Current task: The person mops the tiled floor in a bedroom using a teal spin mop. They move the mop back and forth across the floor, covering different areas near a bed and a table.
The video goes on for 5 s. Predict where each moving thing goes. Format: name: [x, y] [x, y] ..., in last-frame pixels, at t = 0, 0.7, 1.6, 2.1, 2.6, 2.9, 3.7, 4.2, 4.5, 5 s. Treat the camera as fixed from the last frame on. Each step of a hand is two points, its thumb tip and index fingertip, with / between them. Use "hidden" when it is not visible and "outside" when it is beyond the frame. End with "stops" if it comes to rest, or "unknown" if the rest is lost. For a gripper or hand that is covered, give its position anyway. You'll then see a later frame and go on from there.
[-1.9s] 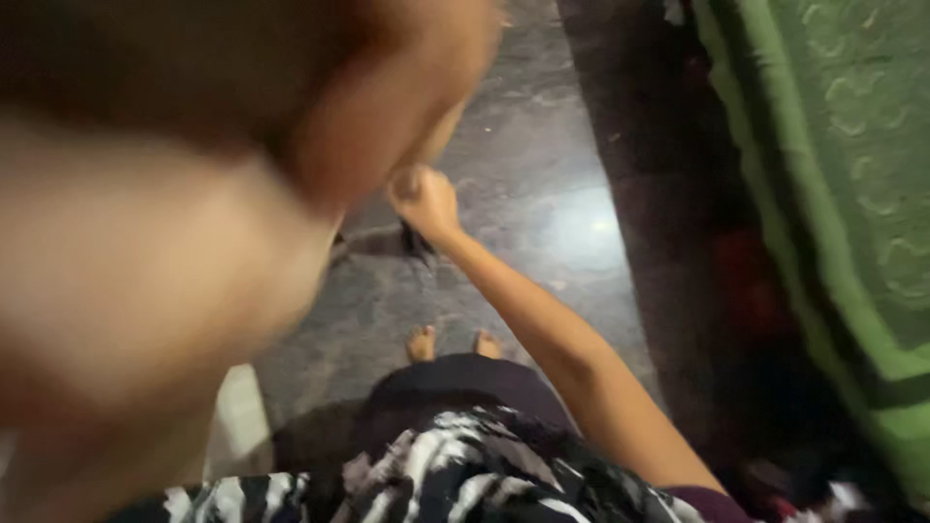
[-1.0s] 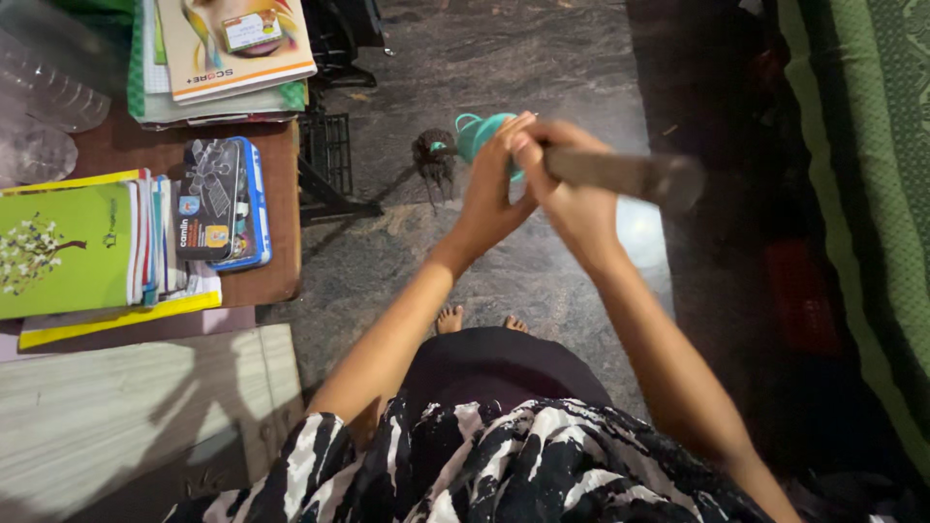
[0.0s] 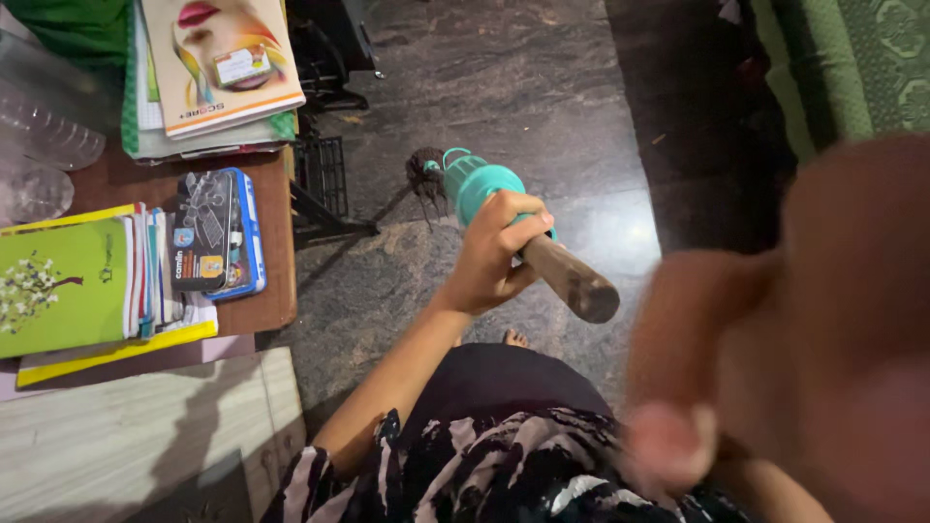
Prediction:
teal spin mop: [485, 192] [509, 160] [492, 223] [491, 264] [479, 150] [467, 72] [504, 155] [496, 55] outside outside
left hand: [557, 256]/[549, 220] [579, 223]/[565, 187] [565, 286]/[559, 260] [568, 342]/[562, 307] [526, 231]/[526, 206] [507, 152]/[509, 135] [541, 255]/[541, 245] [515, 153]/[513, 148] [492, 49]/[505, 49] [513, 74]/[518, 70]
right hand: [596, 314]/[754, 103] [628, 194]/[708, 49] [635, 335]/[606, 224] [541, 360]/[543, 354] [507, 235]/[510, 236] [494, 143]/[498, 145] [488, 239]/[517, 247] [471, 112]/[500, 130] [471, 20]/[482, 27] [491, 50]/[502, 55]

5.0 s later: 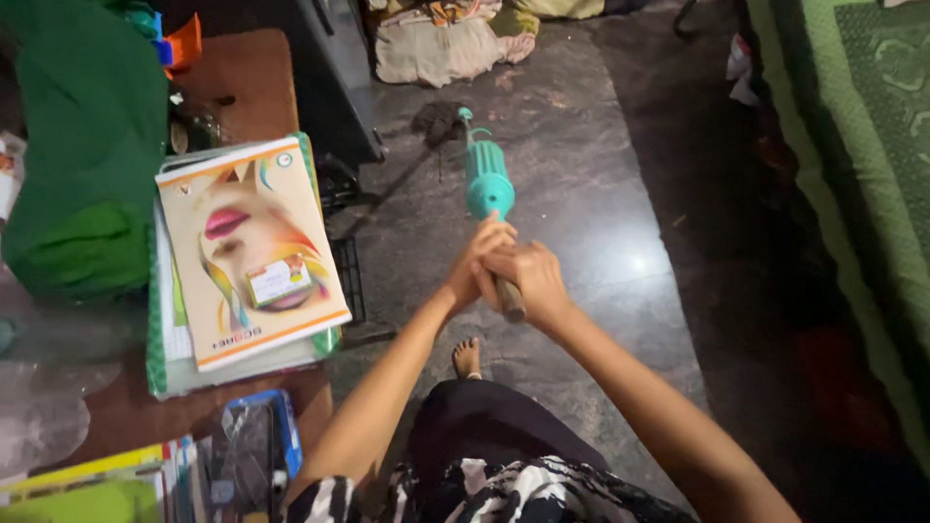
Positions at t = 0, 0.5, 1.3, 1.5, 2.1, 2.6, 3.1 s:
teal spin mop: [490, 189] [520, 393] [505, 225] [498, 181] [561, 245] [617, 420] [647, 349]
left hand: [507, 255]/[512, 249] [546, 481]/[546, 463] [512, 308]/[506, 303] [502, 261]/[498, 261] [585, 346]/[580, 332] outside/[648, 506] [669, 382]/[651, 386]
right hand: [477, 270]/[489, 274] outside [470, 324]/[485, 329] [472, 290]/[474, 279] [538, 356]/[556, 365] outside [665, 471]/[691, 504]

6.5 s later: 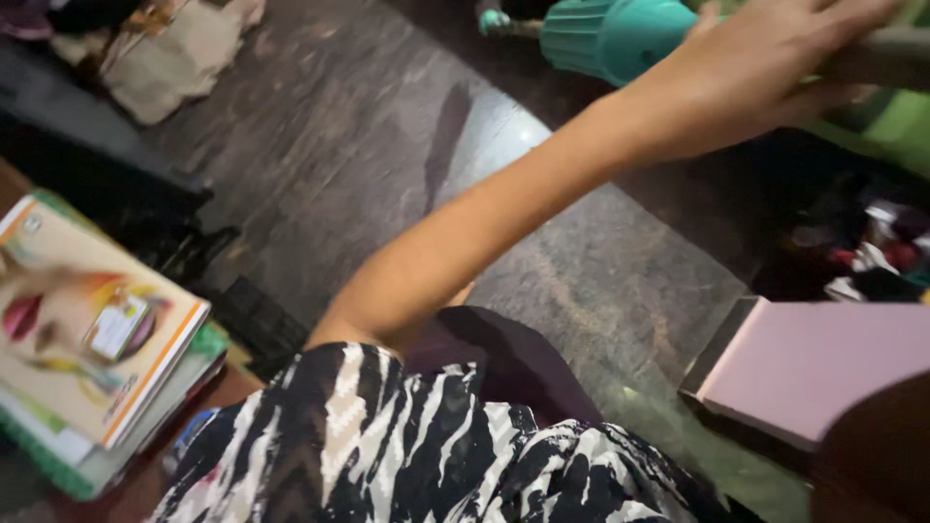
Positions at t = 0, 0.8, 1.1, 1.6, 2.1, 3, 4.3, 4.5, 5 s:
teal spin mop: [632, 39] [466, 190] [467, 180] [349, 78] outside outside outside outside outside
right hand: [799, 153]/[817, 160] [665, 269]/[663, 272] [600, 272]/[602, 270] [466, 170]/[440, 162] [343, 58]/[318, 49] outside outside outside outside

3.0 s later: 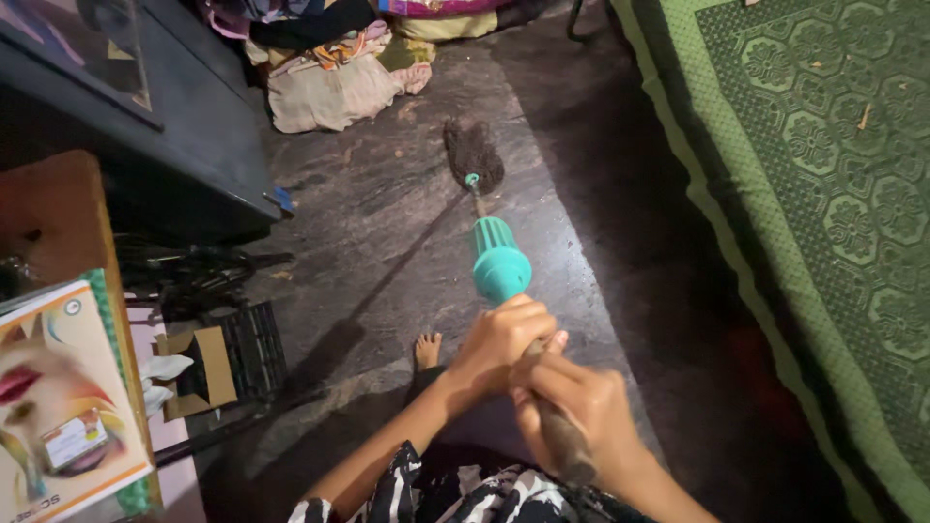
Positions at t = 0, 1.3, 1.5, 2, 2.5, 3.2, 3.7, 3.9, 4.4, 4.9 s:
teal spin mop: [500, 269] [486, 96] [535, 161] [606, 355] [567, 268] [520, 34] [536, 104] [543, 195] [545, 345] [557, 210]
left hand: [563, 334]/[544, 339] [545, 166]/[530, 169] [624, 250]/[608, 246] [704, 505]/[746, 484] [617, 391]/[627, 368] [526, 111]/[527, 104] [555, 181]/[542, 178] [582, 275]/[567, 271] [590, 454]/[574, 443] [556, 285]/[549, 278]
right hand: [525, 394]/[523, 390] [518, 175]/[510, 162] [615, 274]/[603, 258] outside [642, 398]/[626, 408] [500, 101]/[508, 103] [511, 188]/[522, 195] [527, 287]/[537, 294] [533, 469]/[537, 485] [509, 282]/[522, 296]

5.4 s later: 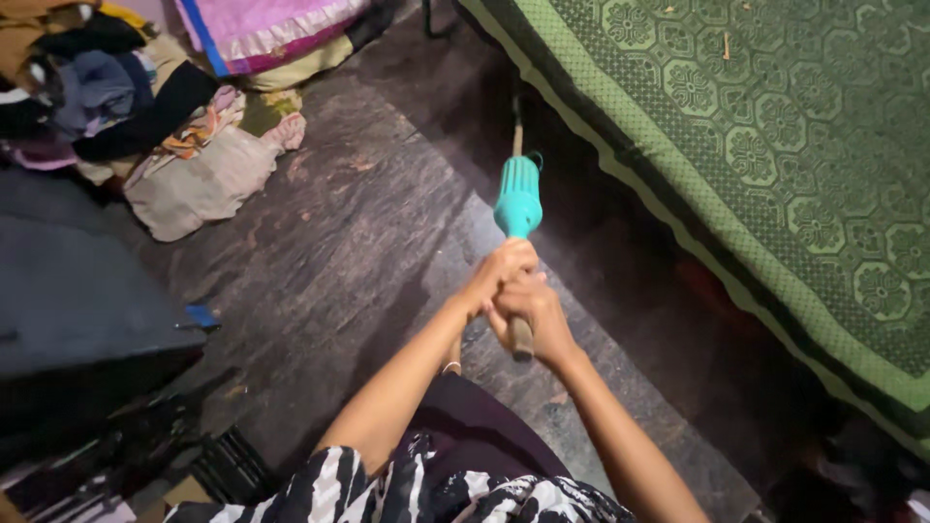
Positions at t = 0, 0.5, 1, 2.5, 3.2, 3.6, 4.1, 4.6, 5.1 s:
teal spin mop: [517, 208] [604, 457] [611, 508] [636, 247] [646, 511] [596, 440] [483, 211] [436, 210] [551, 402]
left hand: [538, 272]/[522, 271] [670, 490]/[643, 487] [673, 522]/[649, 522] [836, 277]/[851, 249] outside [729, 495]/[729, 489] [585, 247]/[579, 245] [537, 236]/[527, 239] [687, 443]/[679, 424]
right hand: [489, 304]/[505, 315] outside outside outside outside outside [607, 254]/[602, 282] [551, 238]/[547, 271] [775, 513]/outside

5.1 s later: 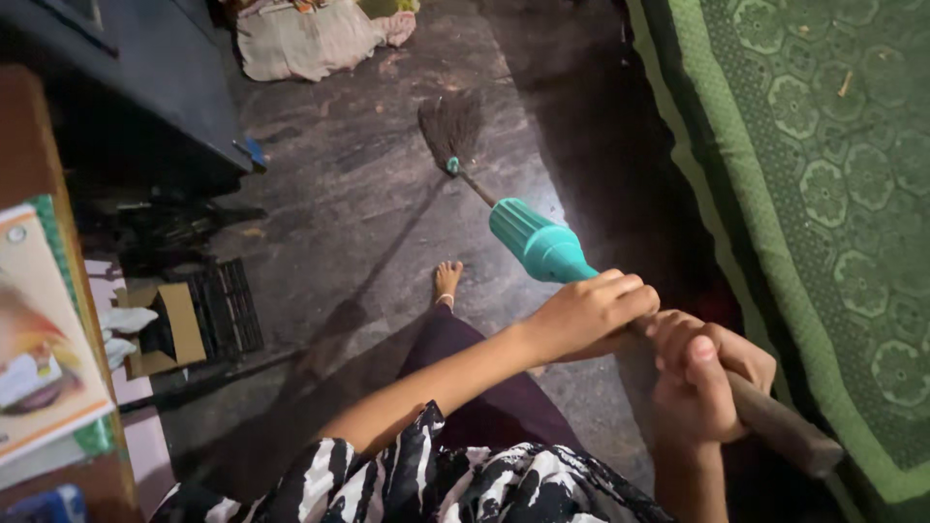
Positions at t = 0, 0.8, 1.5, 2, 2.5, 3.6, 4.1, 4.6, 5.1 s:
teal spin mop: [548, 250] [504, 290] [377, 191] [392, 384] outside [310, 327] [324, 348] outside outside
left hand: [645, 337]/[646, 312] [601, 352]/[591, 341] [453, 244]/[447, 239] [523, 419]/[509, 410] outside [438, 345]/[416, 332] [430, 377]/[419, 366] outside outside
right hand: [706, 343]/[690, 383] [659, 427]/[627, 427] [427, 272]/[442, 287] outside outside [433, 409]/[449, 408] [421, 429]/[441, 444] outside outside

